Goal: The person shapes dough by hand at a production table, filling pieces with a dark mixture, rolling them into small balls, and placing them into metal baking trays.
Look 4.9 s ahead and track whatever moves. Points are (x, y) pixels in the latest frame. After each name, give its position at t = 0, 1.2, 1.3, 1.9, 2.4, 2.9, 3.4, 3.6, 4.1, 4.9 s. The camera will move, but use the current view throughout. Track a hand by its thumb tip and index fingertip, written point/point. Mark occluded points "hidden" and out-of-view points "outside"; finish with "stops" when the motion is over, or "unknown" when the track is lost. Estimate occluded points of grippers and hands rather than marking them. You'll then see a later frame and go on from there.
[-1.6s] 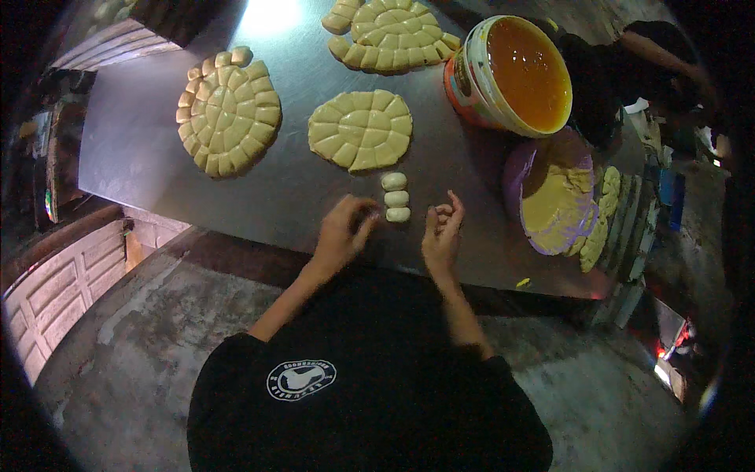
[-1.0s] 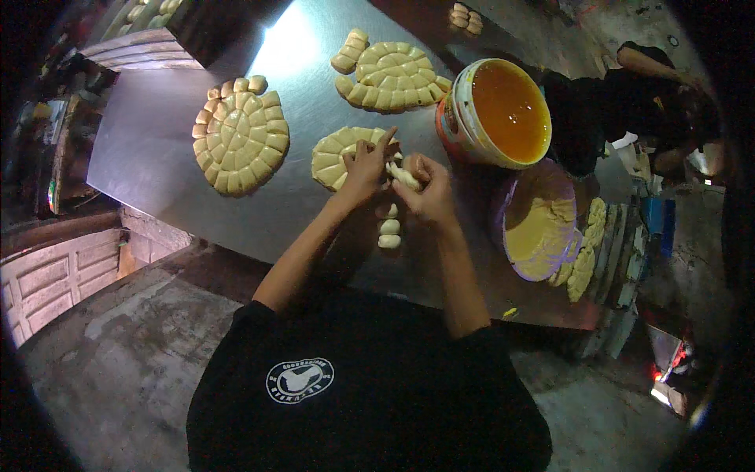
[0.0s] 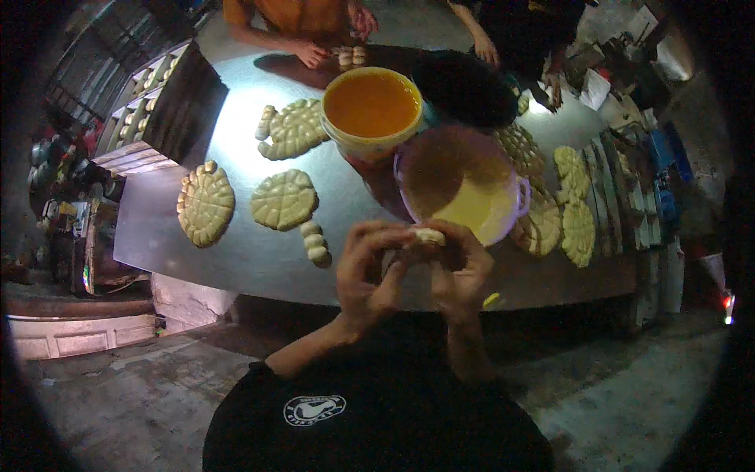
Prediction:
pale dough piece: (427, 237) (318, 140) (308, 144) (344, 195) (410, 293) (365, 282) (326, 272) (347, 250) (334, 250) (334, 250)
pale dough piece: hidden hidden hidden hidden hidden hidden (309, 200) (309, 200) (308, 202) (407, 230)
left hand: (405, 257)/(402, 229) (305, 171)/(329, 171) (301, 167)/(329, 167) (351, 222)/(355, 189) (406, 267)/(410, 259) (375, 268)/(384, 258) (325, 267)/(325, 260) (303, 253)/(305, 246) (293, 216)/(289, 198) (398, 234)/(395, 208)
right hand: (420, 248)/(423, 222) (341, 130)/(344, 117) (334, 134)/(336, 121) (374, 226)/(357, 196) (420, 309)/(418, 291) (382, 317)/(381, 252) (324, 281)/(334, 263) (351, 259)/(356, 246) (322, 205)/(329, 196) (423, 258)/(429, 213)

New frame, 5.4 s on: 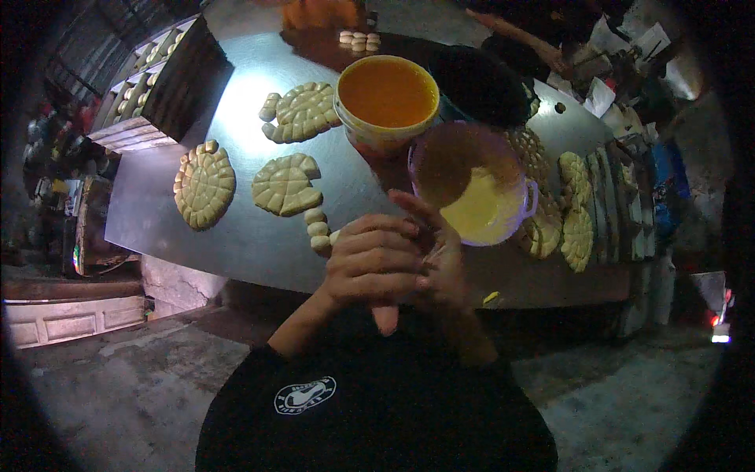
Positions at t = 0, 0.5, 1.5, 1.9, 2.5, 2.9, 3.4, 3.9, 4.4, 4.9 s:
pale dough piece: (389, 142) (355, 87) (357, 183) (413, 253) (386, 257) (370, 259) (345, 219) (335, 226) stops
pale dough piece: (310, 168) (310, 168) (310, 168) (310, 168) (310, 168) (310, 168) (310, 168) (310, 168) (345, 227) (503, 240)
left hand: (388, 329)/(407, 261) (347, 169)/(333, 144) (336, 195)/(354, 189) (404, 251)/(409, 227) (429, 300)/(437, 280) (366, 247)/(384, 249) (304, 229)/(310, 224) (293, 196)/(287, 174) (351, 185)/(361, 182) (493, 257)/(483, 222)
right hand: (396, 255)/(400, 199) (381, 123)/(367, 93) (377, 223)/(380, 179) (417, 282)/(421, 261) (439, 290)/(438, 280) (374, 276)/(375, 231) (354, 231)/(355, 221) (323, 175)/(334, 167) (347, 231)/(351, 207) (493, 248)/(493, 214)

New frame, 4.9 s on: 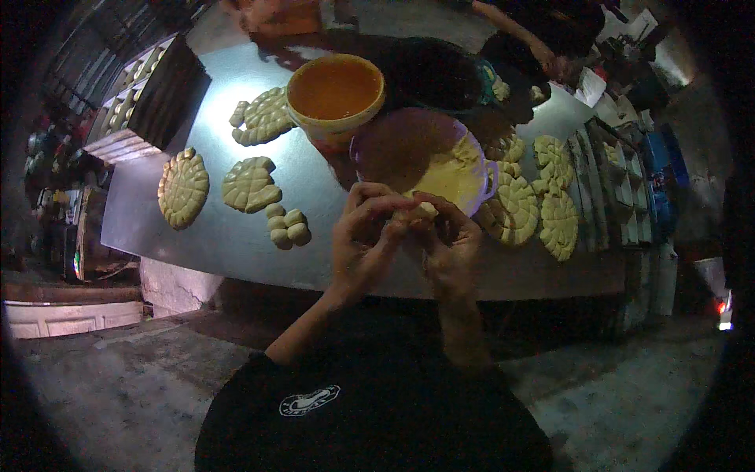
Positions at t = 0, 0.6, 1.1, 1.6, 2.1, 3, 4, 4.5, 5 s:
pale dough piece: (423, 211) (350, 170) (343, 115) (334, 132) (351, 194) (383, 229) (243, 188) (210, 170) (215, 190)
left hand: (406, 228)/(402, 195) (367, 185)/(357, 142) (315, 157)/(315, 148) (295, 154)/(320, 150) (316, 184)/(349, 187) (372, 226)/(381, 214) (248, 199)/(249, 183) (210, 164)/(228, 162) (230, 175)/(242, 169)
right hand: (417, 222)/(421, 188) (366, 167)/(370, 132) (348, 117)/(336, 105) (357, 113)/(347, 108) (373, 180)/(371, 164) (392, 269)/(384, 245) (260, 201)/(257, 180) (224, 192)/(208, 168) (227, 196)/(217, 184)

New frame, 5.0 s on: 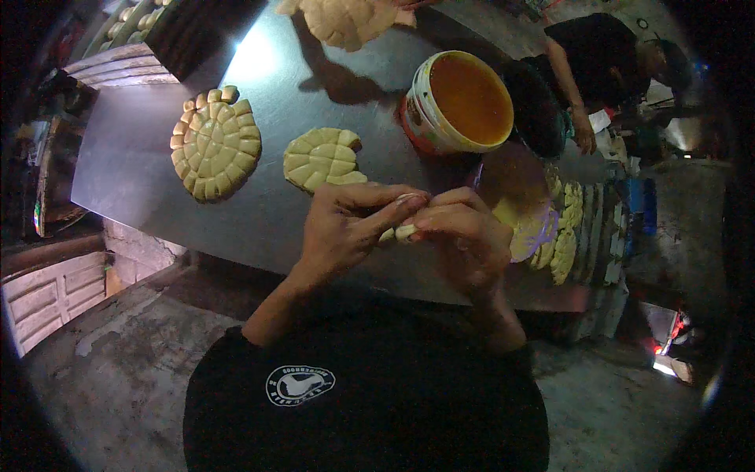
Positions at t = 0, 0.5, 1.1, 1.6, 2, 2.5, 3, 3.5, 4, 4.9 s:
pale dough piece: (406, 231) (479, 281) (390, 244) (385, 200) (378, 207) stops
pale dough piece: (349, 139) (349, 139) (349, 139) (349, 139) (349, 139) (349, 139) (401, 204) (545, 267) (576, 265) (516, 135)
left hand: (408, 203)/(417, 194) (463, 250)/(463, 234) (374, 235)/(366, 217) (321, 182)/(325, 176) (348, 206)/(354, 196) (345, 200)/(346, 178) (349, 168)/(347, 143) (541, 266)/(541, 247) (541, 331)/(569, 286) (483, 185)/(484, 172)
right hand: (416, 238)/(416, 226) (466, 298)/(488, 259) (381, 248)/(382, 222) (388, 202)/(387, 188) (384, 209)/(380, 195) (380, 185)/(379, 170) (386, 209)/(412, 198) (542, 286)/(551, 263) (549, 280)/(567, 242) (529, 111)/(514, 116)

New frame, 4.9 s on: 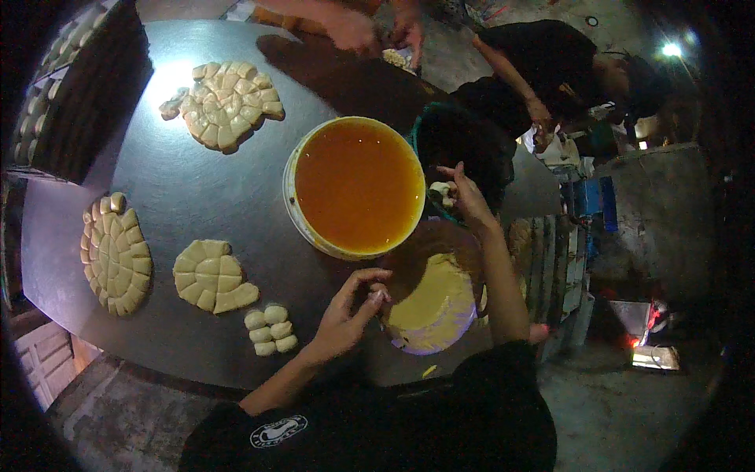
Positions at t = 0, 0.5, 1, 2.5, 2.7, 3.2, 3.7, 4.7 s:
pale dough piece: (442, 194) (438, 341) (467, 400) (315, 350) (314, 336) hidden hidden (306, 338)
pale dough piece: (244, 294) (244, 294) (244, 294) (244, 294) (244, 294) (236, 295) (395, 455) (476, 387)
left hand: (382, 297)/(387, 276) (405, 326)/(427, 324) (463, 407)/(463, 384) (268, 352)/(273, 343) (244, 331)/(249, 322) (235, 316)/(222, 291) (370, 399)/(377, 387) (457, 393)/(441, 312)
right hand: (457, 165)/(440, 169) (458, 344)/(456, 324) (457, 408)/(474, 400) (310, 355)/(321, 339) (318, 333)/(321, 322) (237, 289)/(244, 274) (397, 428)/(402, 440) (470, 366)/(474, 311)

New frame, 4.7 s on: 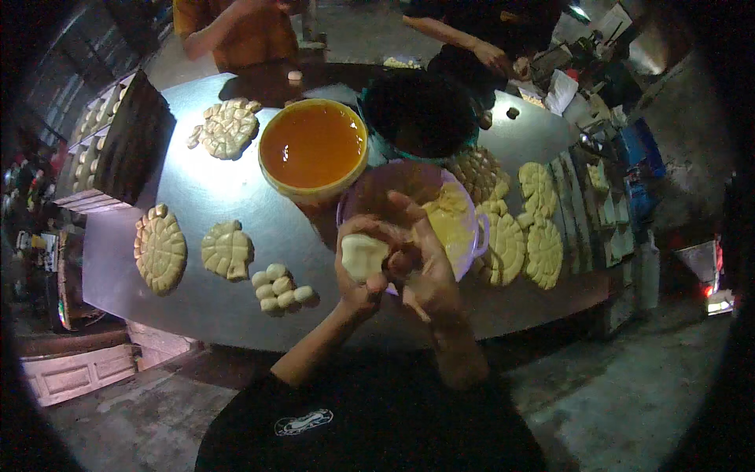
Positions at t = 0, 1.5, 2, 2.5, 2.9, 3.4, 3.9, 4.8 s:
pale dough piece: (365, 255) (415, 299) (420, 369) (396, 402) (305, 344) (292, 281) (294, 283) (299, 286)
pale dough piece: hidden hidden hidden hidden (243, 239) (243, 239) (243, 239) (322, 327)
left hand: (386, 294)/(368, 214) (406, 308)/(403, 266) (398, 320)/(404, 309) (385, 362)/(388, 339) (315, 326)/(328, 324) (271, 280)/(267, 268) (255, 265)/(244, 246) (345, 316)/(352, 279)
right hand: (390, 255)/(393, 202) (420, 305)/(418, 274) (419, 356)/(415, 354) (395, 378)/(391, 351) (323, 347)/(315, 319) (315, 279)/(316, 274) (267, 235)/(272, 224) (336, 326)/(354, 306)

